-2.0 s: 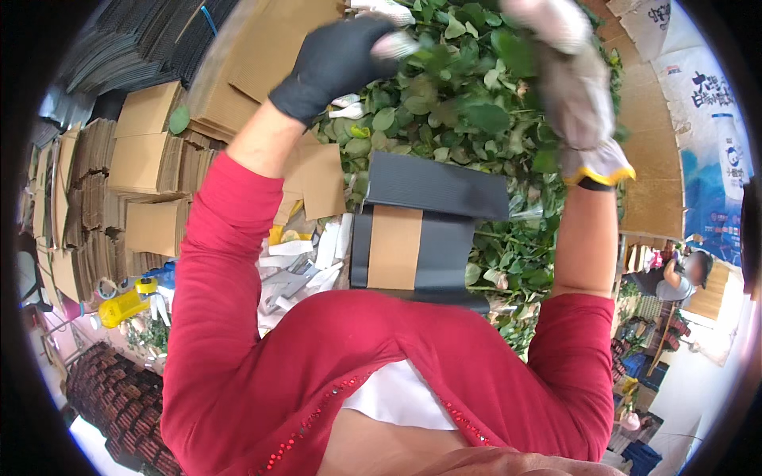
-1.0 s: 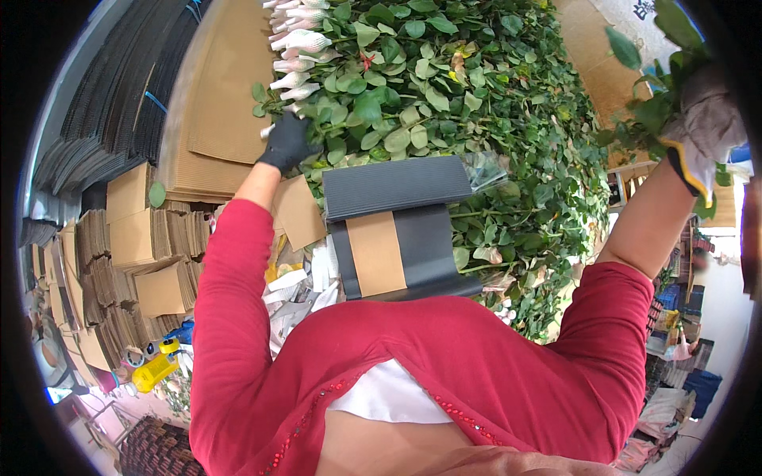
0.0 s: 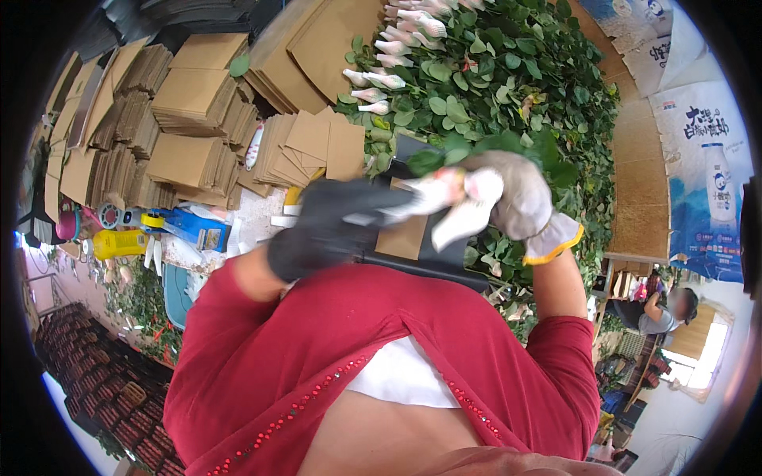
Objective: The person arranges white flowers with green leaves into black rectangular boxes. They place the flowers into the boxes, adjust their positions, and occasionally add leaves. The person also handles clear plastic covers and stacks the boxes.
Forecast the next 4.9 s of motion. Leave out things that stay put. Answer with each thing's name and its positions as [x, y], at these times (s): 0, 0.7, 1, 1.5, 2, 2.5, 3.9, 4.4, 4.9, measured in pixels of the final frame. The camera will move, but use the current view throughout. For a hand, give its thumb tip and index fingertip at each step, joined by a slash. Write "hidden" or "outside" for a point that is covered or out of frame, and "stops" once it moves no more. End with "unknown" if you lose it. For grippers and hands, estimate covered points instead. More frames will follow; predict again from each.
bunch of pink roses with leafy stems: [470, 184] [455, 157] [447, 186] [439, 217] [436, 215] [431, 213] [408, 236] [428, 242] [421, 241]
single pink rose with leafy stem: hidden hidden hidden hidden hidden hidden hidden [473, 108] [536, 96]
left hand: [380, 221]/[395, 174] [390, 190]/[398, 170] [280, 258]/[277, 249] [395, 239]/[409, 224] [383, 249]/[399, 241] [389, 240]/[408, 224] [378, 226]/[389, 210] [388, 230]/[398, 219] [389, 224]/[402, 198]
right hand: [469, 191]/[462, 165] [459, 162]/[450, 136] unknown

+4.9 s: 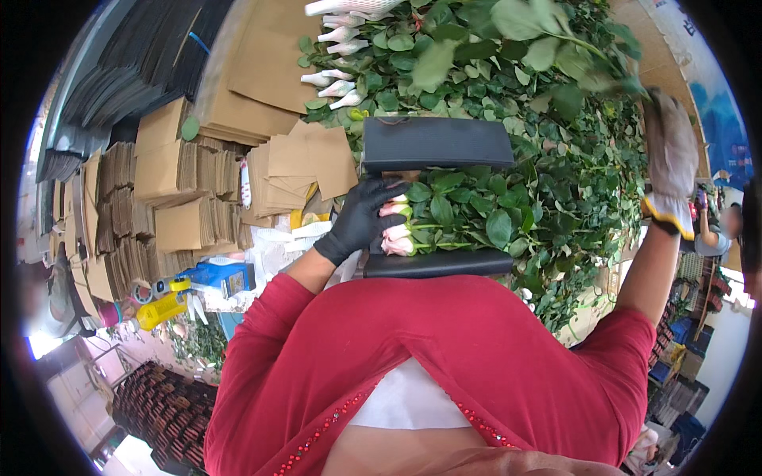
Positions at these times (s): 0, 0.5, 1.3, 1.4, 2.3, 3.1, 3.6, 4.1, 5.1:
bunch of pink roses with leafy stems: [446, 217] [446, 217] [426, 232] [426, 232] [449, 197] hidden hidden hidden hidden
single pink rose with leafy stem: [512, 30] [426, 206] [415, 207] [413, 204] [431, 196] hidden hidden hidden hidden
black corrugated wrapping sheet: hidden hidden hidden hidden hidden [412, 238] [444, 196] [446, 212] [432, 220]
small brown cardboard insert: [333, 162] [333, 162] [333, 162] [333, 162] [333, 162] [333, 162] [350, 147] [434, 214] [414, 214]
white mesh bud sleeve: [351, 6] [397, 211] [402, 209] [398, 206] [360, 230] hidden hidden hidden hidden
left hand: [399, 218]/[404, 188] [409, 217]/[409, 190] [392, 207]/[408, 188] [398, 211]/[409, 189] [358, 231]/[347, 238] [398, 186]/[399, 171] [389, 173]/[389, 158] [385, 156]/[384, 155] [373, 174]/[365, 179]
right hand: [650, 108]/[652, 91] [446, 212]/[441, 188] [423, 185]/[428, 183] [426, 188]/[429, 182] [511, 292]/[505, 279] [380, 195]/[366, 176] [328, 195]/[333, 189] [463, 218]/[460, 229] [420, 229]/[446, 248]

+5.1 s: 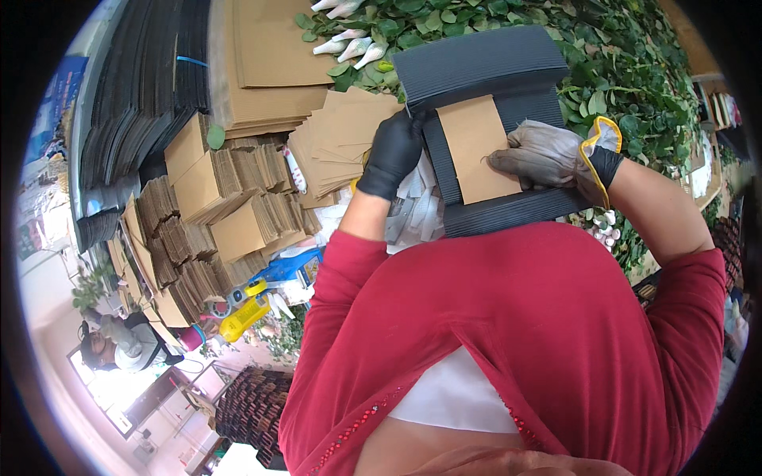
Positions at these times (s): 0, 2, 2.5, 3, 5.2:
left hand: [422, 119]/[416, 127] [471, 198]/[488, 170] outside [359, 1]/outside outside

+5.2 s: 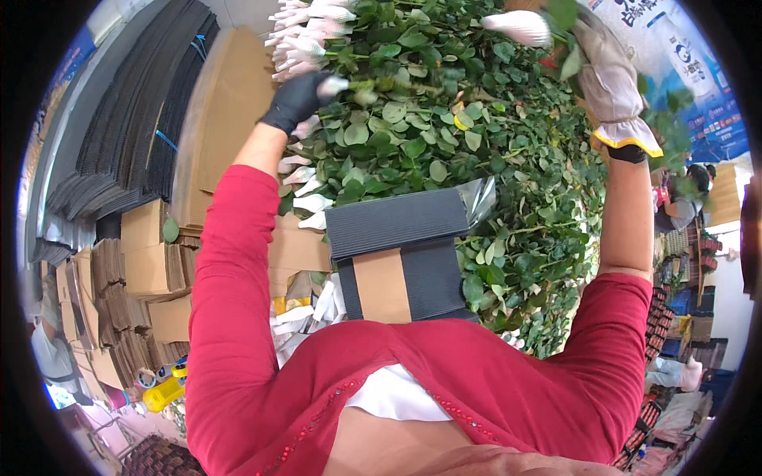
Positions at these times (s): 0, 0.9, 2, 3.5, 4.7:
bunch of pink roses with leafy stems: [569, 42] [380, 67] [400, 170] [320, 280] [733, 168]
white mesh bud sleeve: hidden hidden [388, 211] [348, 264] hidden
left hand: [332, 95]/[332, 71] [321, 98]/[321, 69] [365, 170]/[363, 125] [300, 316]/[282, 311] outside
right hand: [570, 38]/[553, 20] [408, 57]/[400, 40] [415, 139]/[398, 123] [340, 263]/[305, 224] unknown

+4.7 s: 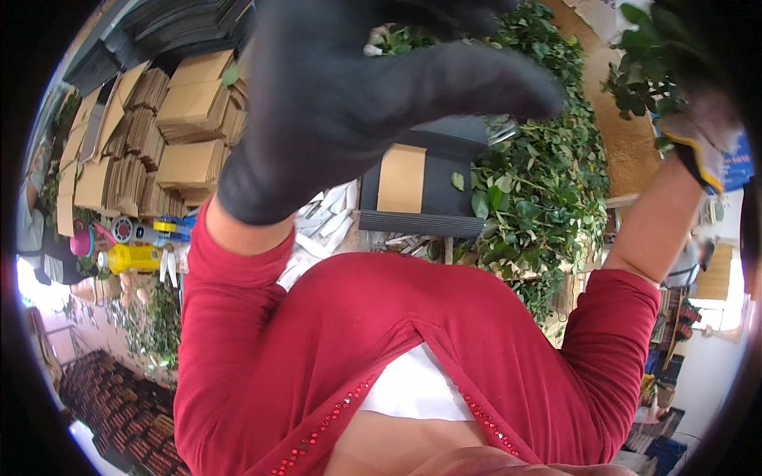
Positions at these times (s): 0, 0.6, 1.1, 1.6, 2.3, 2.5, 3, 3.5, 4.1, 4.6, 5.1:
bunch of pink roses with leafy stems: [667, 59] [576, 144] [432, 174] [431, 175] [429, 176] [424, 172] [406, 205] [436, 191] [435, 191] [436, 195] [427, 201]
white mesh bud sleeve: hidden [529, 229] [326, 108] stops
left hand: [480, 96]/outside [463, 260]/[480, 252] [382, 210]/[400, 195] [385, 218]/[403, 200] [388, 217]/[407, 190] [385, 217]/[401, 191] [380, 203]/[391, 181] [373, 187]/[380, 180] [385, 193]/[391, 186] [391, 201]/[400, 189] [394, 201]/[400, 174]

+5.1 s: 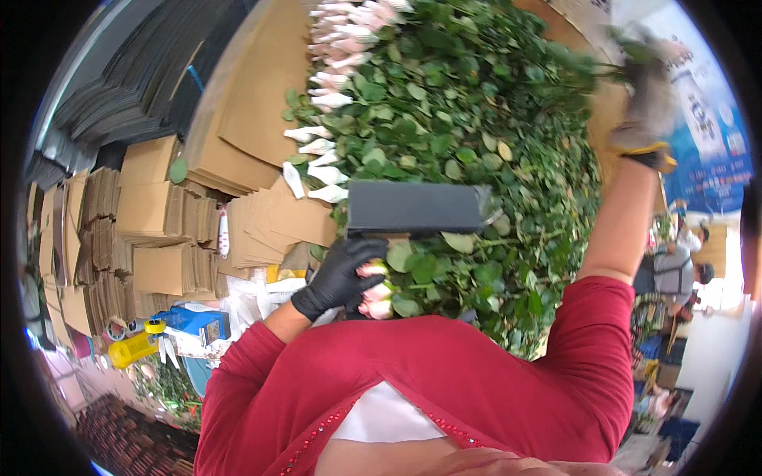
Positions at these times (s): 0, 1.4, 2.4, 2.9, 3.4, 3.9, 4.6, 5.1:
bunch of pink roses with leafy stems: [423, 280] [423, 280] [409, 285] [406, 290] [389, 290] [406, 273] [405, 268] [404, 265]
single pink rose with leafy stem: [613, 62] [409, 244] [407, 264] [407, 264] [396, 269] [386, 273] [385, 268] [384, 265]
white mesh bud sleeve: [675, 51] [392, 249] [394, 267] [394, 267] [372, 285] hidden hidden hidden
left hand: [381, 281]/[385, 253] [386, 253]/[392, 235] [381, 275]/[392, 247] [375, 269]/[388, 240] [379, 264]/[387, 239] [324, 267]/[328, 248] [309, 211]/[314, 177] [291, 271]/[291, 257]
right hand: [628, 56]/[619, 40] [432, 242]/[423, 234] [418, 240]/[410, 225] [414, 243]/[401, 234] [384, 281]/[358, 260] [388, 287]/[388, 272] [316, 244]/[345, 217] [394, 272]/[392, 261]

